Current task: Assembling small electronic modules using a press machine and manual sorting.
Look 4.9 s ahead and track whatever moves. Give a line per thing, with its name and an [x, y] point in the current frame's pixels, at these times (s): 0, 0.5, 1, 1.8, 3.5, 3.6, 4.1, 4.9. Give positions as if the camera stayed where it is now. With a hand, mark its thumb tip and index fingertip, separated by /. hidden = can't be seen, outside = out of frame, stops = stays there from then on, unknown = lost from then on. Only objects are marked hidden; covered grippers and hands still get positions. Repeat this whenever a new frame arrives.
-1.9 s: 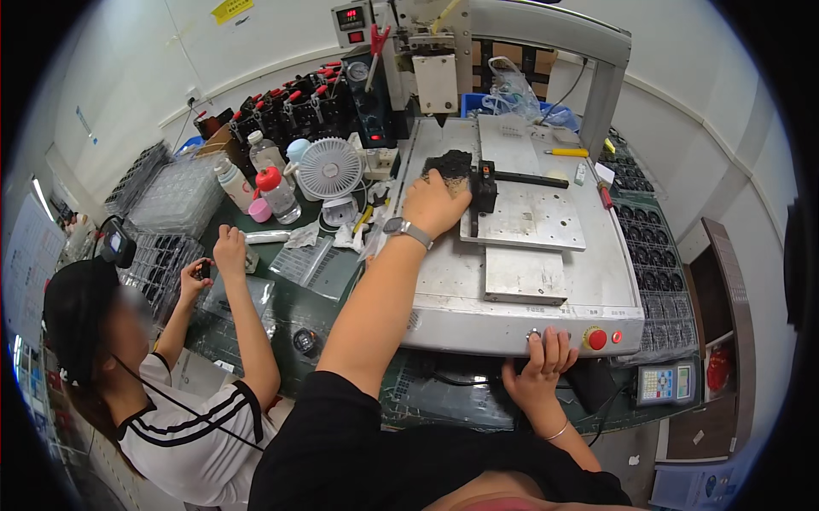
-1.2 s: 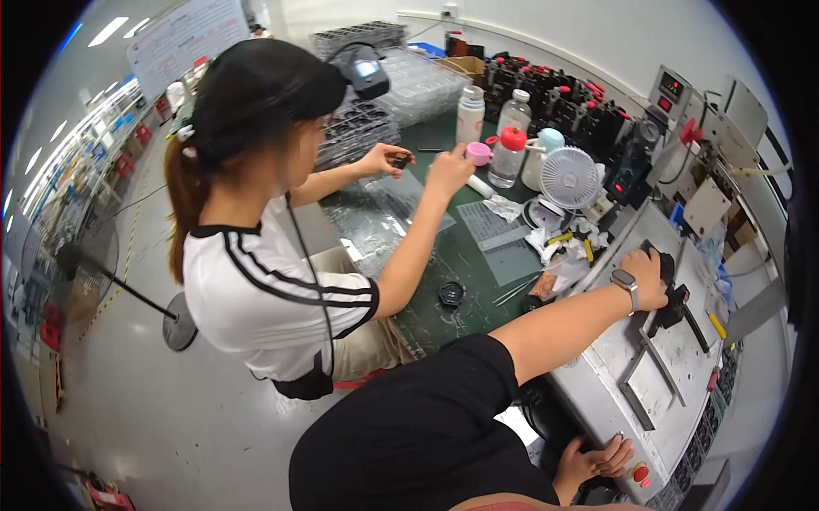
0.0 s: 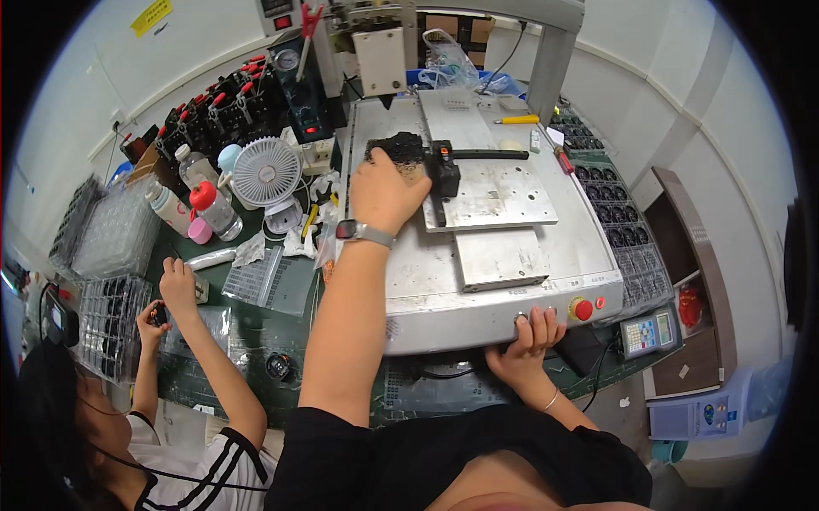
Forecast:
cardboard piece with black glue: [397, 155] [396, 158] [386, 135] [370, 188] stops
round black module with orange tab: [443, 152] [443, 152] [443, 152] [443, 152] [443, 152] [443, 152] [433, 126] [430, 118]
round black module with orange tab: hidden hidden hidden hidden [514, 148] [496, 147] [474, 123] [439, 160]
round black module with orange tab: hidden hidden hidden hidden [533, 159] [510, 160] [511, 197] [511, 197]
left hand: [422, 179]/[375, 157] [409, 177]/[371, 163] [390, 155]/[354, 153] [461, 180]/[445, 157] [470, 133]/[466, 129] [415, 136]/[411, 134] [433, 146]/[413, 141] [438, 132]/[428, 139]
right hand: [497, 338]/[519, 321] [505, 350]/[512, 323] [592, 338]/[606, 318] [598, 311]/[603, 262] [512, 143]/[512, 146] [494, 141]/[496, 141] [468, 120]/[471, 111] [429, 141]/[442, 138]

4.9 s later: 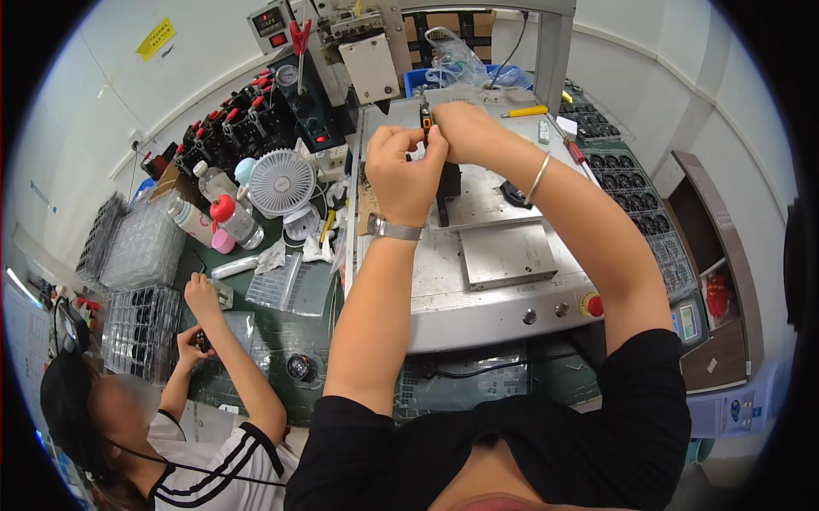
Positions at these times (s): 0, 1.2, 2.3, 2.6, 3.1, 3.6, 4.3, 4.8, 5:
round black module with orange tab: [425, 120] [290, 365] [290, 356] [291, 365] stops
round black module with orange tab: [445, 160] [435, 135] stops
round black module with orange tab: [516, 193] [516, 193] [516, 193] [516, 193] [489, 167] [489, 161] [484, 158] [497, 142] [493, 140]
left hand: [435, 132]/[426, 141] [299, 369]/[290, 363] [295, 374]/[288, 343] [300, 362]/[268, 303] [493, 212]/[497, 186] [472, 169]/[462, 160] [461, 166]/[458, 155] [432, 160]/[421, 151] [439, 160]/[423, 152]
right hand: [433, 141]/[446, 138] [620, 292]/[633, 274] [626, 289]/[632, 277] [617, 292]/[624, 281] [480, 173]/[484, 140] [476, 177]/[485, 127] [481, 172]/[476, 134] [489, 147]/[493, 123] [487, 144]/[493, 119]

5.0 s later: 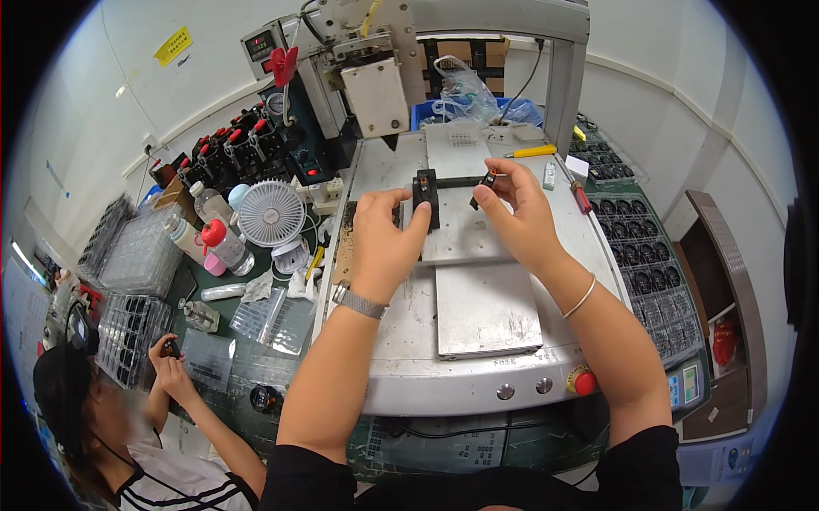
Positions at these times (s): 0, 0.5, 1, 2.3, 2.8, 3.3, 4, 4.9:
round black module with orange tab: [424, 183] [409, 169] [409, 173] [258, 391] [273, 391] stops
round black module with orange tab: [484, 189] [445, 177] [431, 209] [428, 197] stops
left hand: [424, 208]/[408, 198] [413, 191]/[410, 190] [425, 198]/[410, 193] [256, 402]/[248, 393] outside/[344, 497] outside outside outside
right hand: [478, 192]/[488, 162] [442, 194]/[452, 152] [427, 217]/[424, 183] [445, 227]/[446, 194] [449, 221]/[449, 195] [445, 226]/[444, 200] [452, 231]/[457, 202] [439, 241]/[442, 203]

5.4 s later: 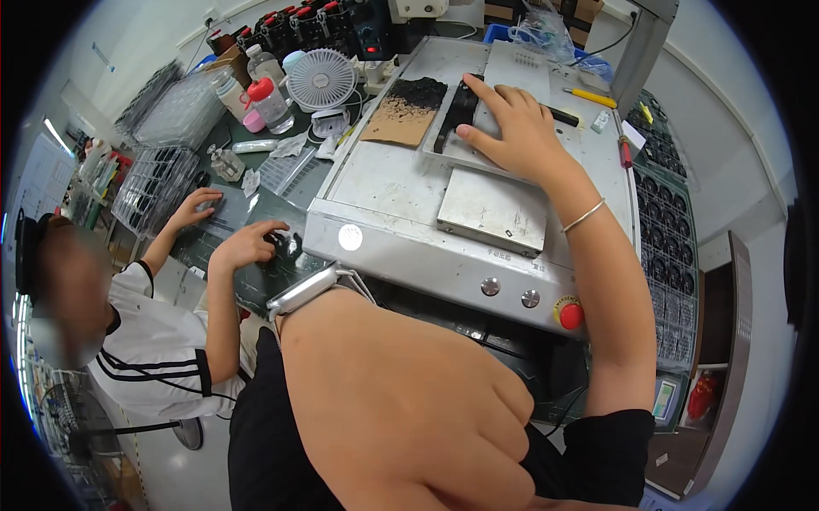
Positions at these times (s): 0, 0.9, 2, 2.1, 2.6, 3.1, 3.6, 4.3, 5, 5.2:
cardboard piece with black glue: [404, 111] [404, 111] [413, 98] [413, 89] [432, 77] [438, 66] [433, 66] [412, 63] [412, 103] [409, 103]
left hand: [432, 477]/[467, 487] [456, 102]/[461, 85] [422, 118]/[374, 64] [422, 111]/[371, 60] [437, 90]/[393, 74] [430, 76]/[424, 86] [431, 77]/[419, 83] [415, 69]/[381, 76] [413, 117]/[399, 82] [410, 119]/[394, 83]
right hand: [461, 132]/[466, 82] [497, 289]/[463, 186] [503, 285]/[465, 182] unknown

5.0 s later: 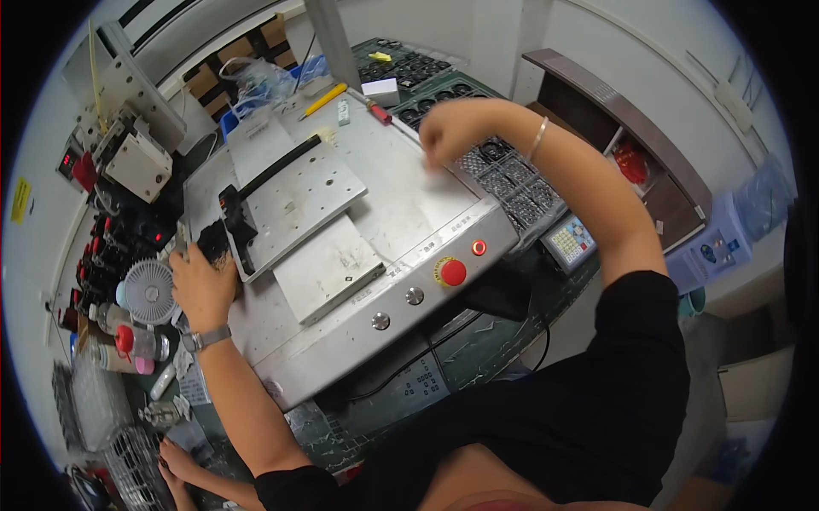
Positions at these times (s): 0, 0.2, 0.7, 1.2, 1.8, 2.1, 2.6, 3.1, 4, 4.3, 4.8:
cardboard piece with black glue: [215, 250] [213, 253] [213, 251] [213, 250] [209, 254] [203, 285] stops
round black module with orange tab: [229, 198] [229, 198] [229, 198] [229, 198] [229, 198] [229, 198] [229, 198] [232, 198] [171, 209] [186, 198] [170, 207]
round black module with orange tab: hidden hidden hidden hidden [519, 119] [523, 125] [311, 142] [253, 167] [235, 204] [231, 205] [225, 208]
round black module: [493, 149] [493, 149] [494, 150] [511, 141] [519, 130] [525, 133] [303, 164] [283, 211] stops
left hand: [225, 260]/[193, 245] [224, 263]/[191, 249] [231, 262]/[196, 245] [231, 260]/[197, 244] [226, 262]/[197, 248] [213, 251]/[191, 243] [238, 211]/[232, 221] [239, 197]/[244, 213] [183, 217]/[189, 223] [190, 200]/[195, 204] [178, 207]/[183, 218]
right hand: [438, 174]/[453, 163] [482, 134]/[481, 129] [493, 159]/[494, 145] [507, 137]/[508, 132] [517, 118]/[523, 116] [517, 129]/[523, 124] [312, 145]/[307, 133] [245, 162]/[245, 146] [225, 202]/[238, 192] [238, 215]/[224, 205] [360, 309]/[366, 281]

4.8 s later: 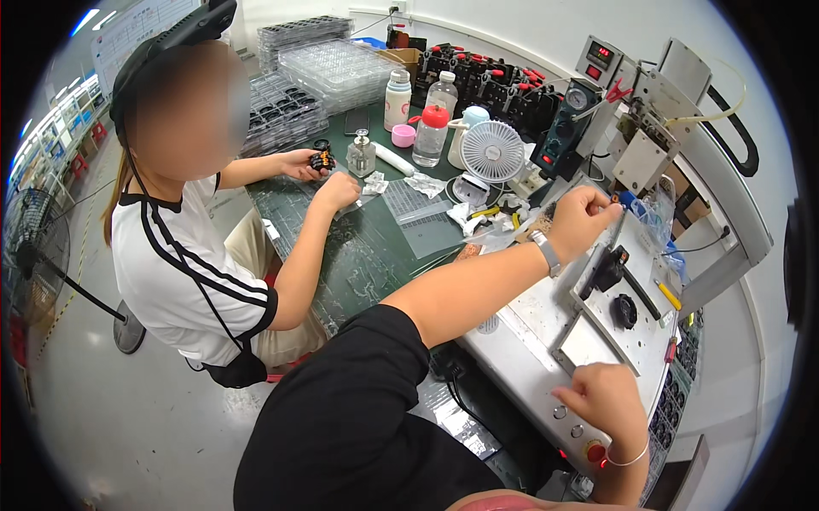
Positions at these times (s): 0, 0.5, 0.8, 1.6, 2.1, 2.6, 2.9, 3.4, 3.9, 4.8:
cardboard piece with black glue: [537, 230] [537, 230] [537, 230] [537, 230] [537, 230] [556, 236] [566, 239] [589, 231] [590, 229] [581, 247]
round black module with orange tab: [616, 202] [535, 254] [464, 258] [362, 263] stops
left hand: [617, 211]/[606, 213] [530, 245]/[519, 248] [375, 256]/[357, 253] outside [618, 284]/[628, 250] [589, 248]/[593, 224] [558, 269]/[555, 220] [578, 252]/[568, 207] [582, 246]/[567, 208] [590, 249]/[587, 221]
right hand: [563, 393]/[586, 393] [558, 402]/[575, 393] [555, 405]/[572, 388] [557, 405]/[566, 390] [560, 409]/[563, 396] [560, 416]/[564, 409] [559, 417]/[563, 410] [556, 414]/[565, 408] [560, 414]/[568, 408] [606, 468]/[626, 456]

